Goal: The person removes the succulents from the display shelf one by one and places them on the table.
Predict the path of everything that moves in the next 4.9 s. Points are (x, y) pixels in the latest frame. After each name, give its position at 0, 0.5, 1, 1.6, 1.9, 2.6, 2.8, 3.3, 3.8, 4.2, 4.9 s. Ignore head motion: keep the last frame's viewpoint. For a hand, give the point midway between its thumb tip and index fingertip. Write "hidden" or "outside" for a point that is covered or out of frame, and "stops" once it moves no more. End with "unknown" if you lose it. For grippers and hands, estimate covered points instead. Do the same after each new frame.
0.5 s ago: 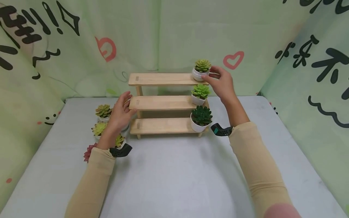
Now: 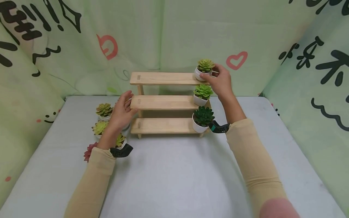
olive-green succulent in white pot: (204, 70) (204, 71) (207, 70) (212, 71) (215, 72) (223, 74) (224, 75) (224, 79) (224, 86) (222, 90) (220, 95)
right hand: (209, 70) (209, 68) (210, 67) (215, 69) (218, 70) (227, 71) (227, 72) (228, 76) (228, 82) (227, 87) (224, 92)

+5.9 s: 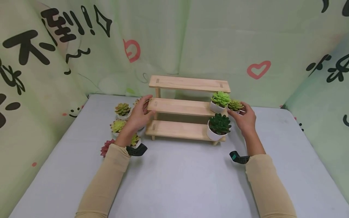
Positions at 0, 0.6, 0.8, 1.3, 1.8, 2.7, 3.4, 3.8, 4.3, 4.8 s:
right hand: (238, 105) (238, 107) (237, 108) (236, 108) (237, 110) (239, 106) (236, 102) (233, 102) (229, 102) (228, 103)

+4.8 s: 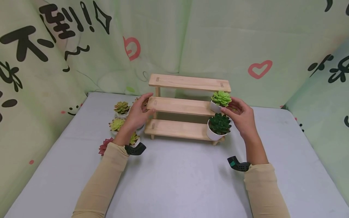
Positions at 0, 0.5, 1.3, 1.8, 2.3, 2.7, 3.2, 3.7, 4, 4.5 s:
bright green succulent in white pot: (220, 102) (222, 102) (236, 106) (241, 109) (241, 113) (238, 116) (236, 120) (236, 123) stops
right hand: (228, 102) (230, 102) (244, 106) (250, 109) (249, 114) (247, 117) (244, 121) (243, 124) stops

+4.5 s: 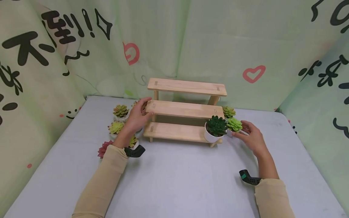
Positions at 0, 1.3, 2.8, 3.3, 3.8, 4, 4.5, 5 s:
dark green succulent in white pot: (215, 129) (215, 129) (215, 128) (215, 128) (223, 130) (227, 130) (239, 134) (240, 137)
right hand: (240, 126) (238, 127) (220, 127) (221, 127) (229, 128) (232, 129) (244, 133) (245, 135)

